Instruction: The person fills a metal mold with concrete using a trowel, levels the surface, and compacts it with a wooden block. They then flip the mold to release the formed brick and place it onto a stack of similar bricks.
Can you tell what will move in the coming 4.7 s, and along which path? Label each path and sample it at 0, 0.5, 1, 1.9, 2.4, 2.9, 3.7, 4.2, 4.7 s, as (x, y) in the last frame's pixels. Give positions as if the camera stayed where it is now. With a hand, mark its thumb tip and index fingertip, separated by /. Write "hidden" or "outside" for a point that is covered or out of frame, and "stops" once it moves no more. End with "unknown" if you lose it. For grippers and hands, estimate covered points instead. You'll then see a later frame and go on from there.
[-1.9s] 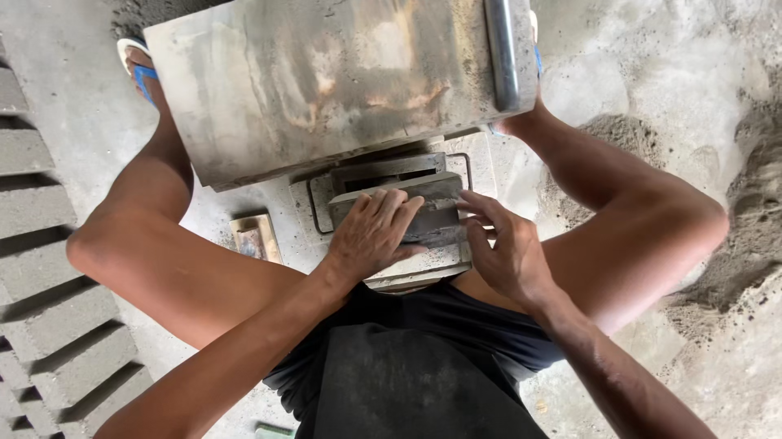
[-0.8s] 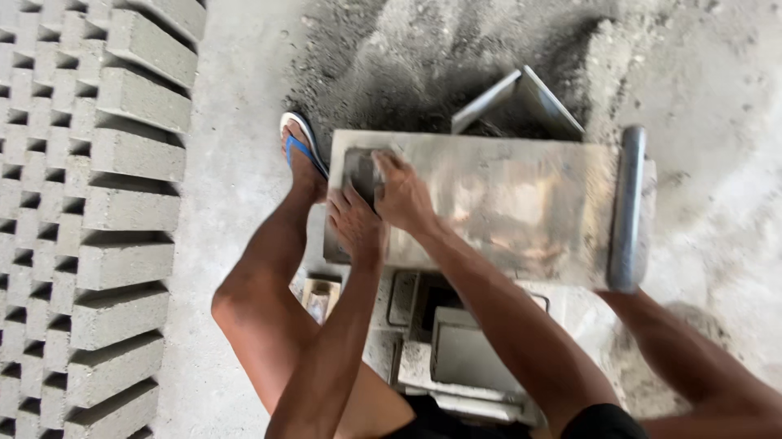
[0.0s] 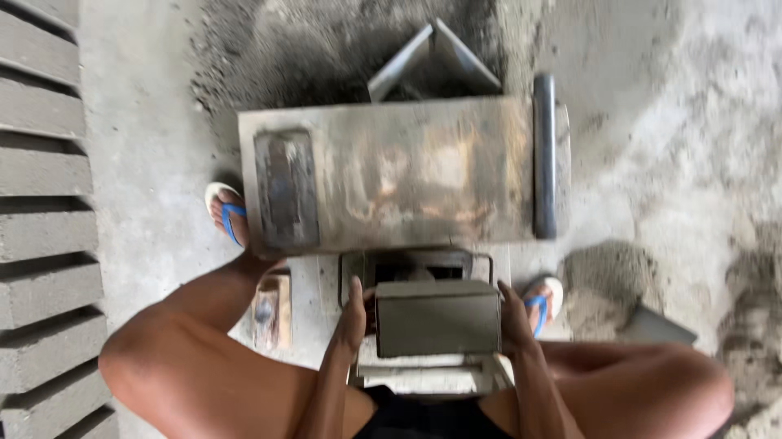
fresh concrete brick: (437, 320) outside hidden hidden hidden outside outside outside outside
left hand: (360, 278)/(381, 287) outside/(111, 114) unknown
right hand: (498, 286)/(482, 294) outside unknown

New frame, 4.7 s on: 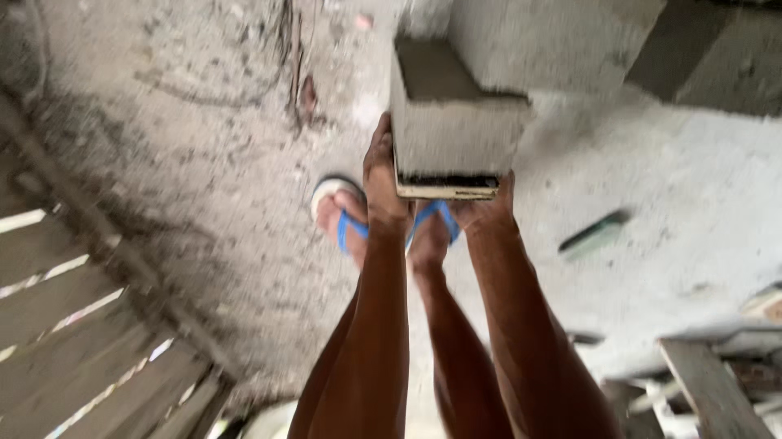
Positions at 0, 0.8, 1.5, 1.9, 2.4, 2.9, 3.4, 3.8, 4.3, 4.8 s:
black rectangular base board: (447, 187) outside outside outside outside outside outside outside stops
metal brick mold with handles: hidden (721, 390) (721, 390) (721, 390) (721, 390) (721, 390) (721, 390) (721, 390) (721, 390) (690, 388)
left hand: (380, 147)/(380, 121) outside outside outside outside outside outside outside outside (752, 352)/(743, 345)
right hand: (497, 156)/(477, 147) outside outside outside outside outside outside outside outside (661, 417)/(657, 412)

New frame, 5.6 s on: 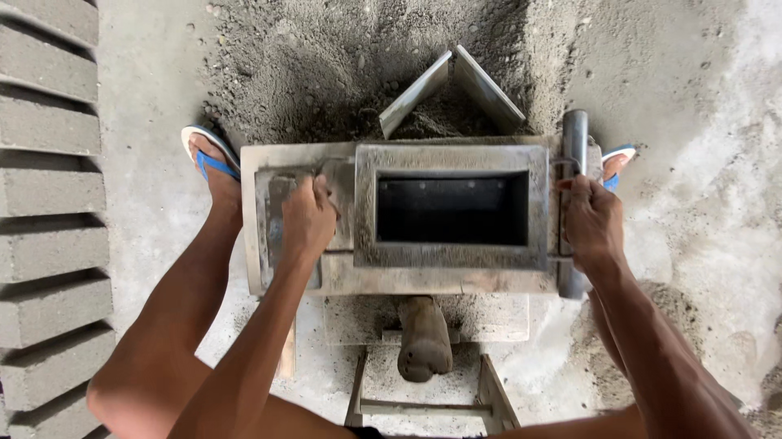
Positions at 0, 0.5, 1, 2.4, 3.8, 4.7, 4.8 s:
flat rectangular trowel: (415, 94) (419, 78) (314, 33) (251, 66) (206, 67) (222, 129) (259, 73)
flat rectangular trowel: (490, 89) (490, 89) (443, 21) outside outside (345, 6) (351, 8)
left hand: (318, 183)/(330, 203) (392, 99)/(376, 92) (296, 33)/(292, 46) (216, 87)/(224, 82) (189, 70)/(194, 75) (203, 119)/(212, 130) (246, 95)/(249, 105)
right hand: (585, 184)/(560, 194) (546, 100)/(547, 102) (477, 40)/(475, 18) outside outside outside outside/(357, 5)

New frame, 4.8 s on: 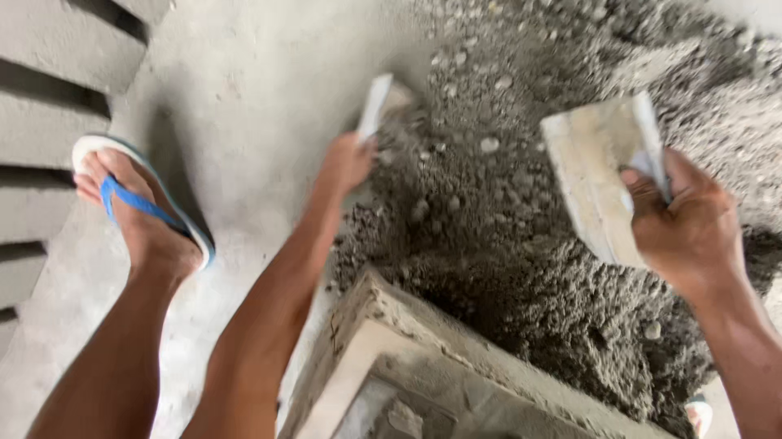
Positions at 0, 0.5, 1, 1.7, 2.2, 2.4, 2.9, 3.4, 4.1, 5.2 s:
flat rectangular trowel: (384, 112) (597, 169) (287, 266) (625, 204) (610, 239) (539, 243) (565, 244) outside outside outside
flat rectangular trowel: (605, 179) outside (502, 180) outside outside (715, 330) (691, 304) outside outside outside
left hand: (368, 154)/(361, 159) (547, 197)/(535, 197) (286, 284)/(290, 303) (585, 255)/(571, 250) (576, 272)/(557, 252) (531, 265)/(502, 254) (550, 284)/(543, 271) outside outside outside
right hand: (630, 184)/(641, 207) outside (525, 181)/(524, 170) outside outside (741, 360)/(722, 361) (678, 321)/(651, 332) outside outside outside

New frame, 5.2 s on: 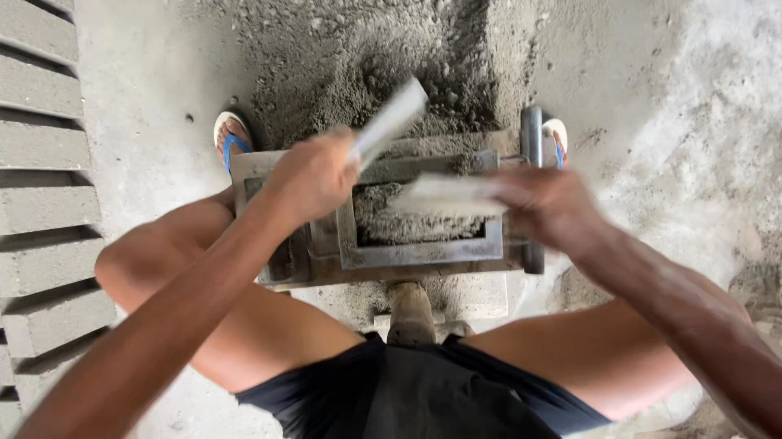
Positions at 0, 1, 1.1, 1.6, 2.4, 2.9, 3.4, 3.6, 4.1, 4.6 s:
flat rectangular trowel: (387, 124) (320, 125) (334, 140) (377, 180) (366, 31) (337, 32) (321, 100) (348, 142) (371, 155) (437, 196)
flat rectangular trowel: (450, 195) (369, 145) (379, 168) (443, 174) (435, 98) (390, 123) (405, 129) (400, 191) (492, 156) (423, 241)
left hand: (355, 165)/(358, 165) (337, 190)/(317, 174) (344, 200)/(323, 179) (385, 243)/(368, 223) (353, 71)/(348, 54) (322, 59)/(321, 58) (314, 131)/(310, 121) (348, 203)/(334, 182) (382, 230)/(366, 198) (402, 210)/(432, 190)
right hand: (503, 191)/(487, 191) (427, 140)/(405, 140) (436, 174)/(410, 176) (483, 229)/(466, 190) (470, 92)/(463, 97) (409, 123)/(417, 126) (442, 127)/(425, 127) (450, 194)/(420, 190) (516, 235)/(506, 221) (469, 241)/(468, 244)

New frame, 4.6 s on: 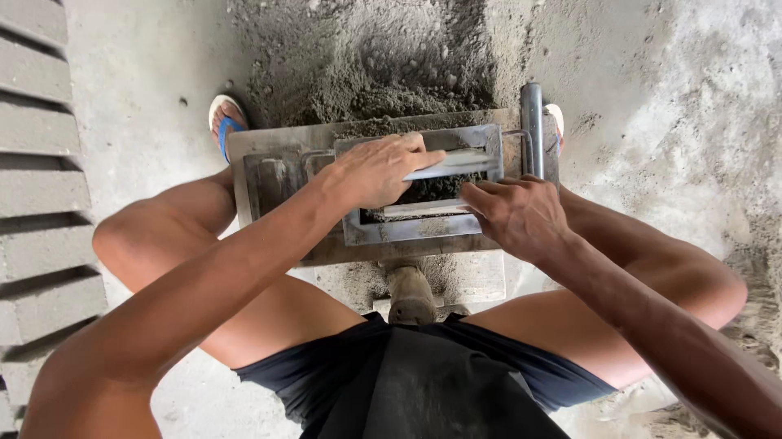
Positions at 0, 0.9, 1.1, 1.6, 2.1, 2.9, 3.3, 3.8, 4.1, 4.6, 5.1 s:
flat rectangular trowel: (442, 163) (415, 141) (442, 168) (285, 193) (418, 49) (392, 72) stops
flat rectangular trowel: (428, 211) (467, 257) (424, 210) (540, 209) (443, 26) (459, 53) stops
wooden tamping block with handle: hidden hidden hidden hidden hidden hidden (229, 347) (259, 317) (82, 319) (420, 165) (456, 162)
steel pipe: (533, 149) (533, 149) (533, 149) (533, 149) (533, 149) (533, 149) (533, 149) (533, 149) (533, 149) (533, 149) (549, 155)
left hand: (406, 179)/(436, 159) (379, 182)/(404, 146) (397, 190)/(433, 172) (294, 215)/(293, 218) (390, 71)/(397, 67) (311, 169)/(312, 196) (137, 239)/(130, 226) (294, 312)/(268, 304) (115, 207)/(172, 177) (450, 185)/(416, 148) (494, 203)/(467, 158)
right hand: (474, 209)/(473, 213) (506, 243)/(480, 238) (475, 208)/(466, 212) (545, 223)/(550, 243) (459, 60)/(460, 49) (543, 158)/(527, 165) (286, 97)/(289, 107) (161, 267)/(166, 264) (241, 123)/(263, 139) (552, 158)/(566, 142) (529, 154)/(545, 156)

